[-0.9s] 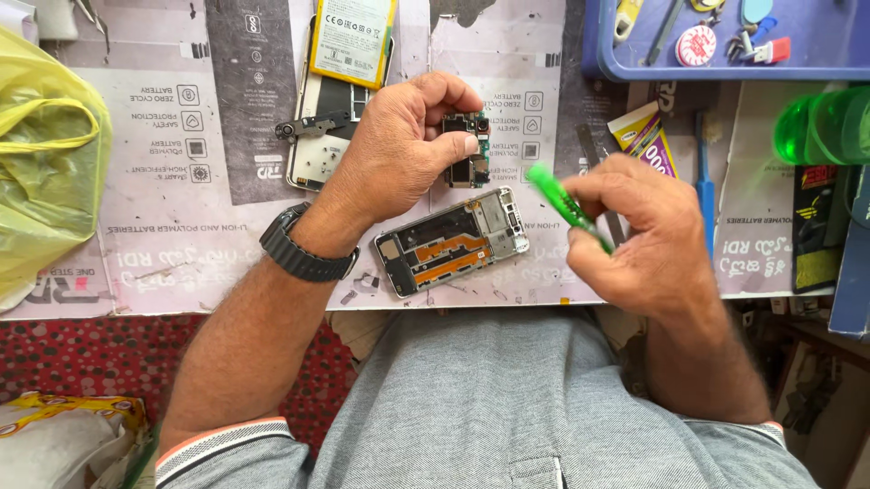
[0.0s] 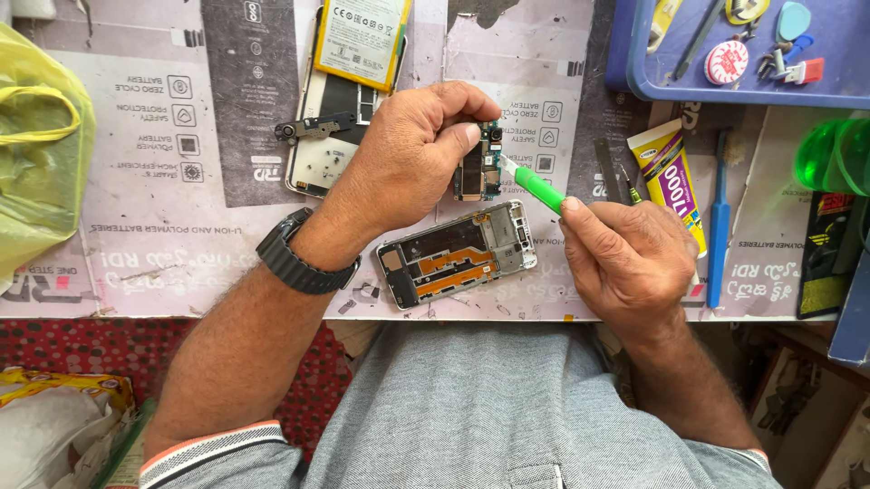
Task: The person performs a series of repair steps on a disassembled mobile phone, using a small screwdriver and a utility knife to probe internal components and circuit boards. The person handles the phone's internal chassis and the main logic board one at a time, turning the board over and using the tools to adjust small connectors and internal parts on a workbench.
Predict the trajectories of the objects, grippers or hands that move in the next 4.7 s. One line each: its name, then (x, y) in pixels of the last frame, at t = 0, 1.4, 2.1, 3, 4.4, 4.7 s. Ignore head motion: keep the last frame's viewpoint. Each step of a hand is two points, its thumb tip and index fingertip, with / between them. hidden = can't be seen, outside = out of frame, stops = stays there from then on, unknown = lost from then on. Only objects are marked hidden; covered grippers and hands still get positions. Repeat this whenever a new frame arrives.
green utility knife: (557, 202) (562, 197) (635, 182) (573, 272) (580, 256) (580, 264)
small phone camera module: (495, 134) (517, 126) stops
left hand: (475, 128)/(498, 118) (477, 134)/(502, 127) (467, 161)/(501, 109) stops
right hand: (562, 220)/(567, 201) (571, 212)/(575, 199) (618, 225)/(637, 193) (539, 267)/(548, 244) (545, 248)/(560, 232) (543, 253)/(558, 238)

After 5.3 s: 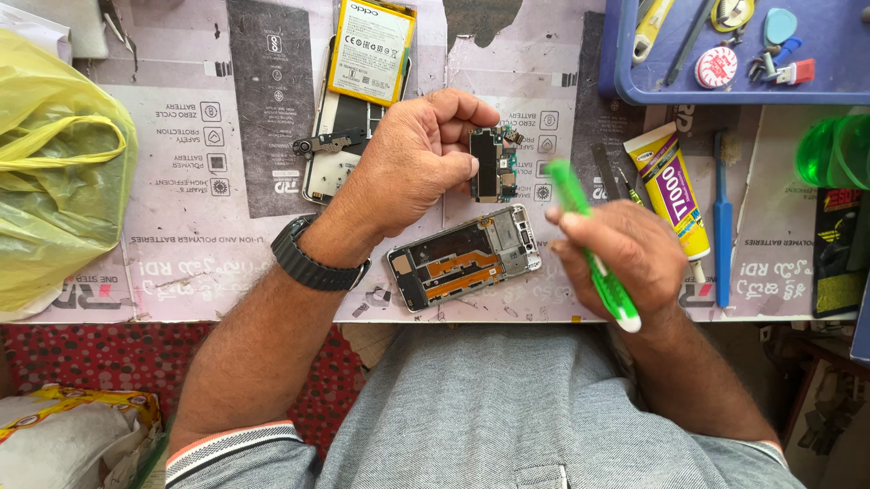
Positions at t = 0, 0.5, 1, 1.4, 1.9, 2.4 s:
phone logic board: (493, 164) (509, 161) (485, 171) (477, 179) stops
green utility knife: (593, 244) (586, 201) (549, 223) (551, 207) (544, 210) (541, 210)
left hand: (474, 163)/(500, 121) (497, 155)/(511, 118) (474, 109)/(516, 105) (411, 70)/(509, 99) (423, 74)/(521, 117) (426, 78)/(524, 123)
right hand: (547, 236)/(570, 215) (529, 198)/(558, 179) (489, 227)/(523, 212) (489, 223)/(521, 198) (485, 224)/(510, 203) (485, 219)/(508, 202)

